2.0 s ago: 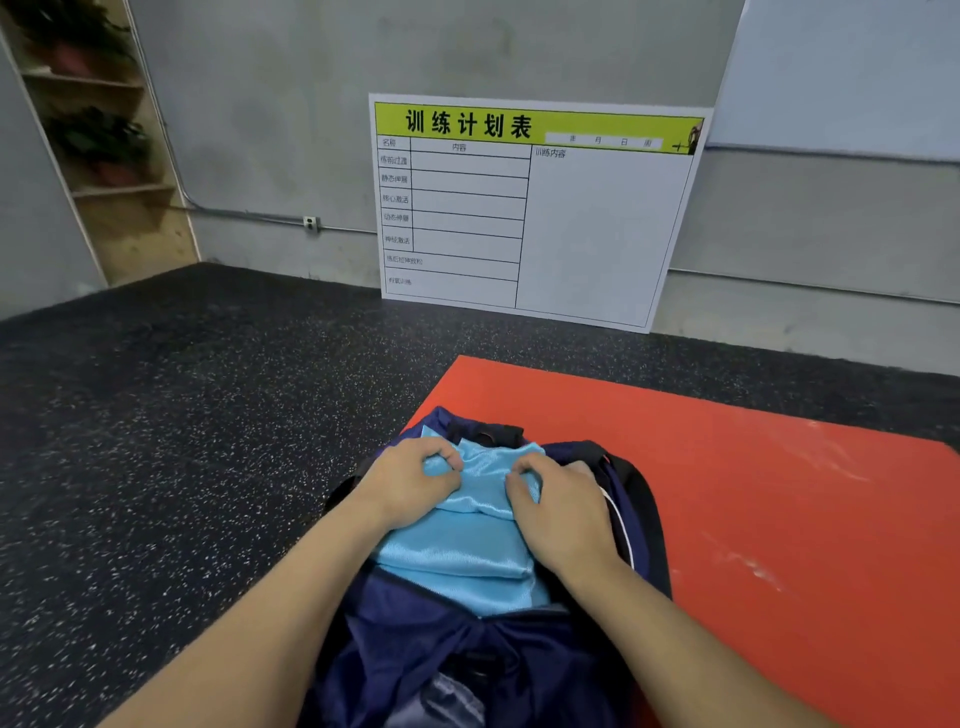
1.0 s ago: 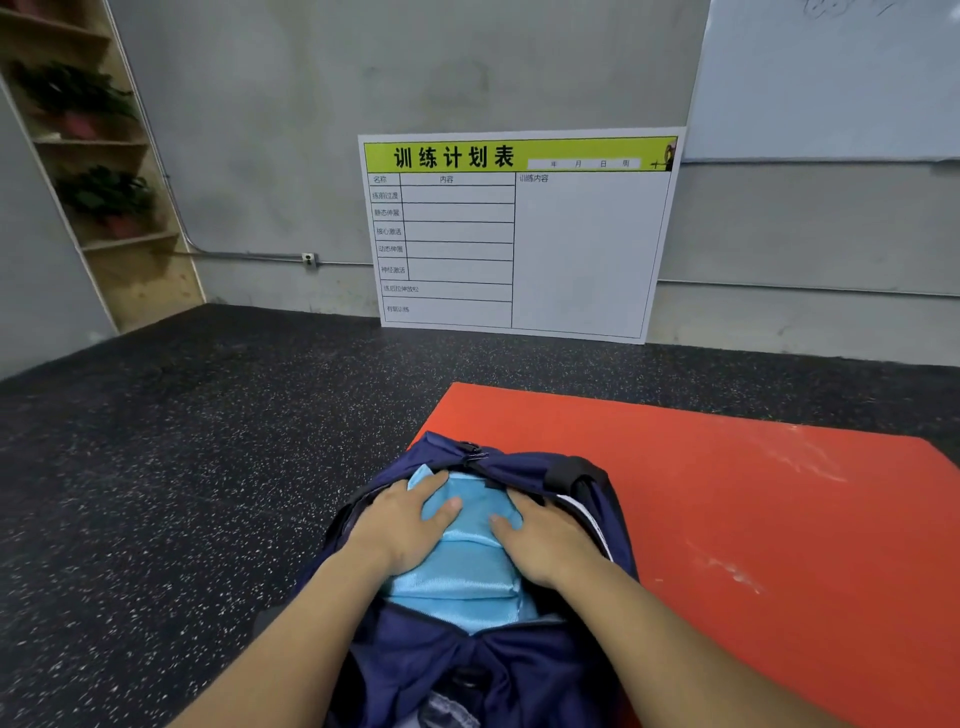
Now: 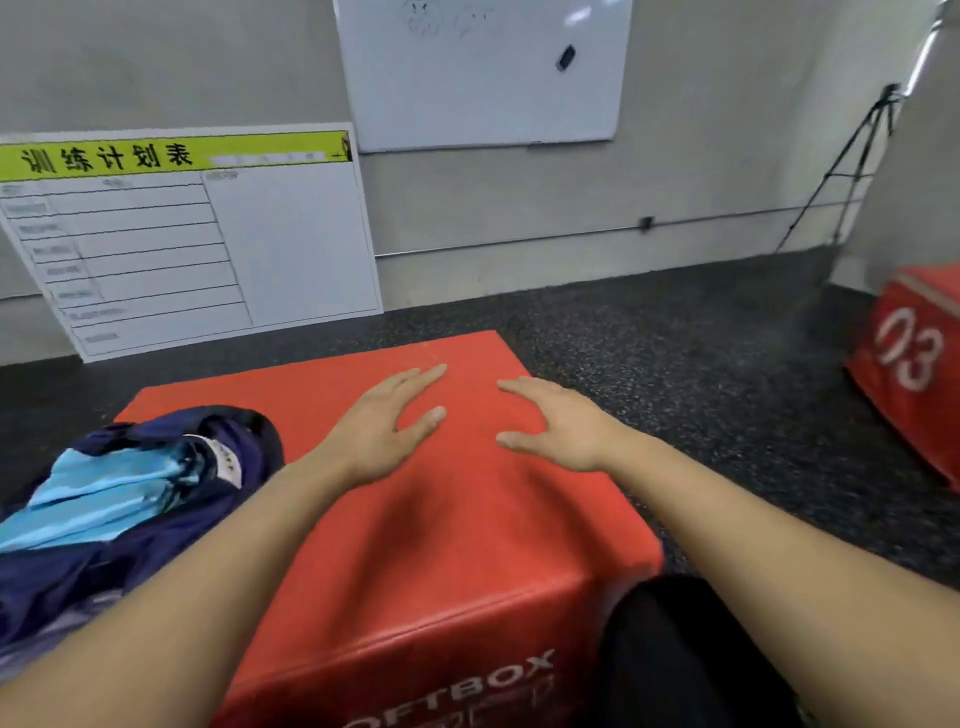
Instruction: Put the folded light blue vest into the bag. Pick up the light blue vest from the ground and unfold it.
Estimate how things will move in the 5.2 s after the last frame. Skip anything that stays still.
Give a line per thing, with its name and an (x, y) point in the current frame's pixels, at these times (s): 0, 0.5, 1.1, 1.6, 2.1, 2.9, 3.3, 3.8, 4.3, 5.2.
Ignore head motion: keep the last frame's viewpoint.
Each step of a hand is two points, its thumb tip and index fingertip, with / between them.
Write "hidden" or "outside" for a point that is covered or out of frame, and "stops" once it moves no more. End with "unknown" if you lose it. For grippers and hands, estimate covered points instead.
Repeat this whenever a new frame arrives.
light blue vest with black trim: hidden outside outside outside outside outside (860, 573) (682, 360) (505, 272) (439, 315)
left hand: (442, 411)/(443, 367) (792, 538)/(784, 486) (855, 618)/(858, 576) outside outside/(863, 717) (892, 577)/(907, 526) (773, 475)/(778, 419) (668, 254)/(655, 180) (478, 256)/(468, 177) outside
right hand: (498, 440)/(502, 381) (792, 575)/(789, 510) outside/(860, 721) outside outside (947, 661)/(901, 629) (938, 434)/(890, 411) (753, 46)/(701, 52) outside (563, 73)/(552, 22)

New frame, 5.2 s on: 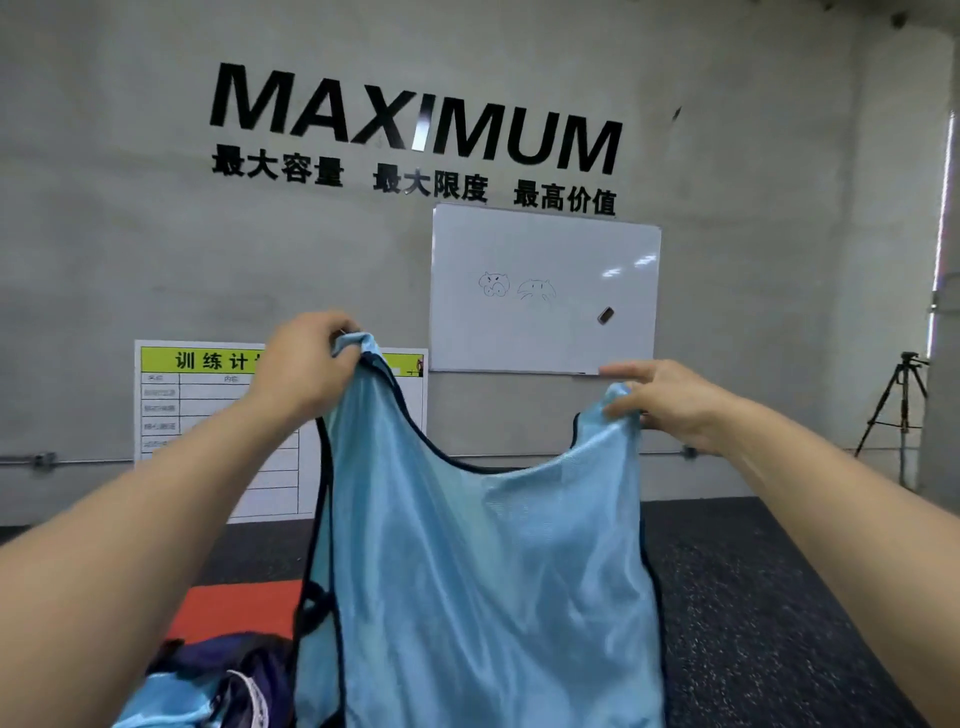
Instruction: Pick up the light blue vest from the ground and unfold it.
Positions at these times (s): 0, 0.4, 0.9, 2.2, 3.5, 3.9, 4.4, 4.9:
light blue vest with black trim: (487, 585) (437, 585) (433, 582) (459, 617) outside (442, 720) outside outside
left hand: (350, 346)/(360, 348) (333, 319)/(350, 320) (309, 325)/(322, 326) (236, 237)/(229, 226) (322, 575)/(356, 587) (358, 575)/(373, 553) outside/(386, 720) outside
right hand: (603, 415)/(593, 377) (592, 447)/(584, 457) (575, 416)/(571, 426) (681, 292)/(700, 294) (558, 571)/(523, 583) (517, 584)/(505, 572) outside/(537, 695) outside

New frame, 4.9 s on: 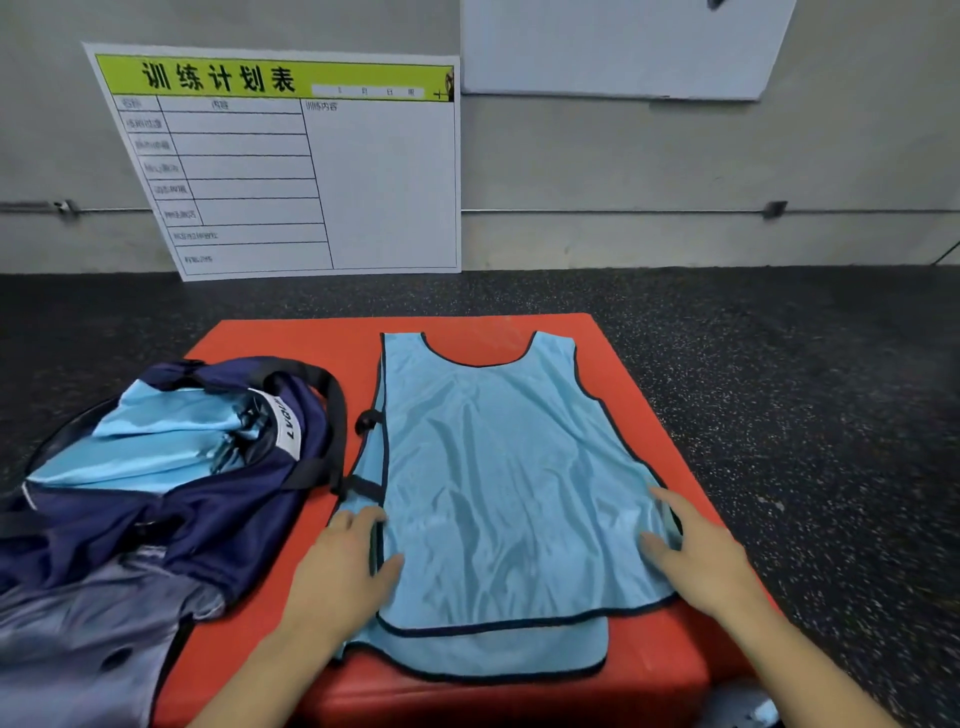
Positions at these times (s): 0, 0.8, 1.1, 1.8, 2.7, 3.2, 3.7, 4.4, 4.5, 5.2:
light blue vest with black trim: (498, 495) (478, 515) (472, 518) (473, 505) (474, 507) stops
left hand: (404, 555)/(388, 514) (297, 583)/(300, 557) (371, 677)/(373, 611) (331, 647)/(344, 630) (370, 613)/(355, 620) (384, 660)/(388, 621) (361, 599)/(372, 589) (405, 658)/(377, 607) (399, 644)/(388, 605) (371, 608)/(376, 609)
right hand: (642, 539)/(647, 492) (614, 623)/(612, 596) (560, 693)/(559, 641) (653, 622)/(636, 609) (620, 648)/(629, 650) (643, 607)/(623, 596) (657, 601)/(654, 597) (654, 611)/(628, 629) (649, 606)/(620, 619) (647, 619)/(625, 625)

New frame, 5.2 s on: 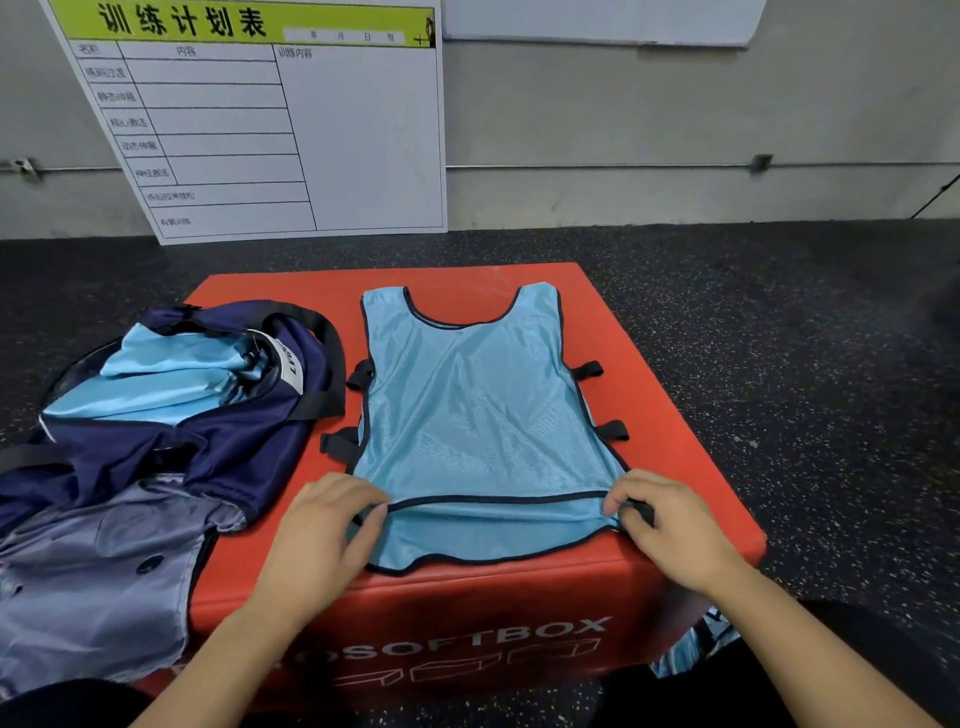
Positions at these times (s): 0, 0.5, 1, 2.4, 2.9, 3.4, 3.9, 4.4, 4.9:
light blue vest with black trim: (473, 428) (474, 438) (474, 379) outside (505, 132) (483, 4) (516, 166) (493, 429) (496, 447)
left hand: (382, 508)/(386, 511) (410, 601)/(395, 546) (353, 438)/(365, 421) outside outside outside (314, 180)/(344, 195) (341, 561)/(362, 542) (341, 478)/(313, 549)
right hand: (627, 515)/(607, 518) (612, 525)/(607, 523) (653, 410)/(631, 402) outside outside/(657, 5) outside (709, 217)/(675, 202) (667, 522)/(641, 519) (678, 517)/(696, 531)

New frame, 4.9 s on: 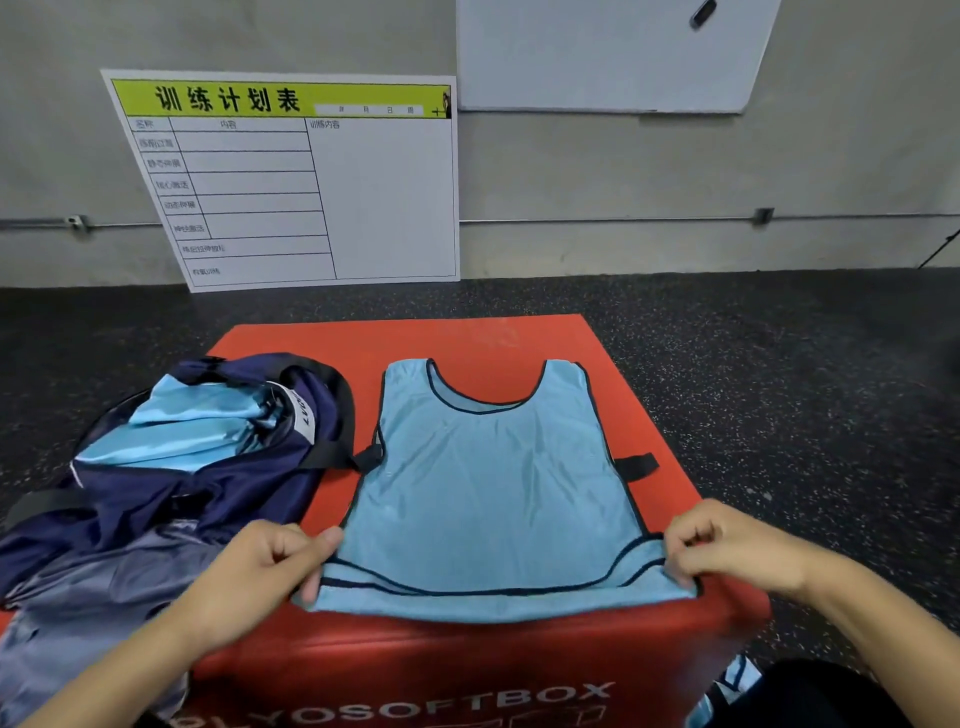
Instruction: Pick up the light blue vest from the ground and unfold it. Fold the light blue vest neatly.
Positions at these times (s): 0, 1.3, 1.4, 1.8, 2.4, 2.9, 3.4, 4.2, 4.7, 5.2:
light blue vest with black trim: (489, 503) (497, 433) (493, 433) (488, 434) (485, 432) (485, 432) (485, 432) (485, 432) (500, 446) (509, 465)
left hand: (344, 529)/(314, 600) (389, 400)/(398, 365) (388, 399)/(398, 366) (474, 421)/(476, 397) (468, 432)/(457, 428) (479, 457)/(466, 444) (473, 449)/(455, 426) (394, 499)/(376, 468) (392, 491)/(374, 463) (398, 454)/(382, 434)
right hand: (672, 576)/(688, 591) (590, 393)/(579, 383) (582, 390)/(573, 382) (500, 400)/(500, 383) (490, 424)/(499, 415) (493, 446)/(498, 422) (497, 446)/(504, 420) (615, 471)/(610, 447) (620, 512)/(621, 506) (570, 473)/(564, 471)

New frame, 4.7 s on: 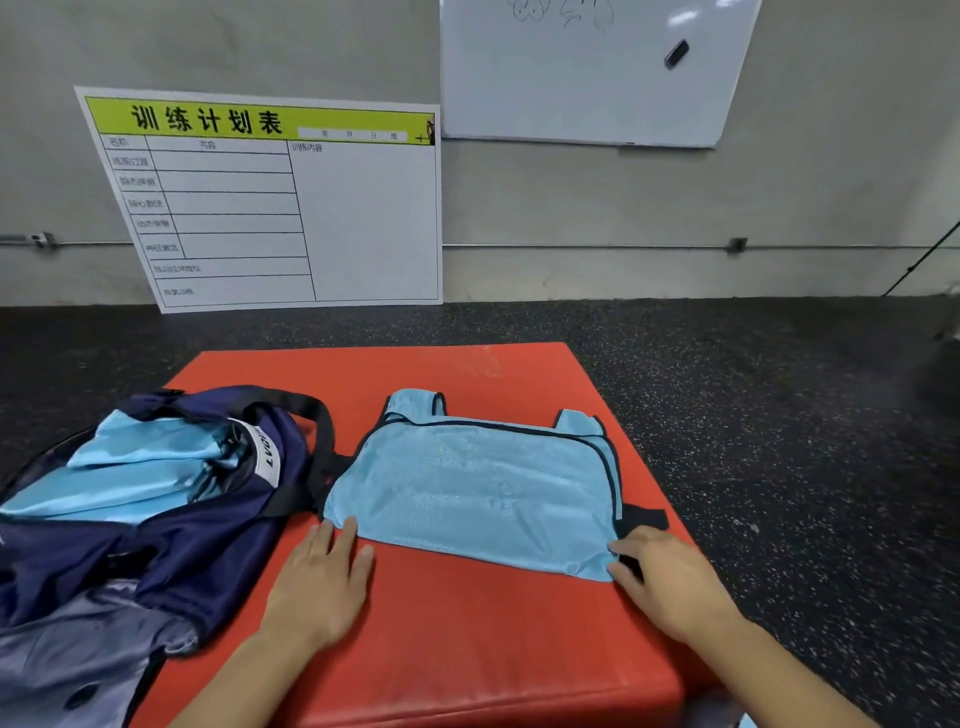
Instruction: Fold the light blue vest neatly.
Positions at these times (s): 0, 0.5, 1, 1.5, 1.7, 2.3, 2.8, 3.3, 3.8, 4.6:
light blue vest with black trim: (483, 488) (492, 509) (497, 493) (469, 479) (468, 470) (472, 477) (469, 475) (475, 512) (476, 507) (466, 505)
left hand: (364, 542)/(345, 509) (372, 498)/(355, 474) (394, 446)/(378, 426) (424, 443)/(414, 422) (455, 518)/(449, 484) (418, 583)/(428, 545) (415, 566)/(419, 560) (391, 516)/(394, 540) (409, 546)/(424, 550) (404, 542)/(409, 542)
right hand: (611, 561)/(612, 553) (557, 521)/(551, 518) (550, 479)/(553, 456) (522, 479)/(518, 458) (498, 509)/(494, 476) (565, 564)/(554, 516) (561, 544)/(558, 538) (548, 505)/(545, 514) (552, 527)/(549, 550) (479, 524)/(452, 496)

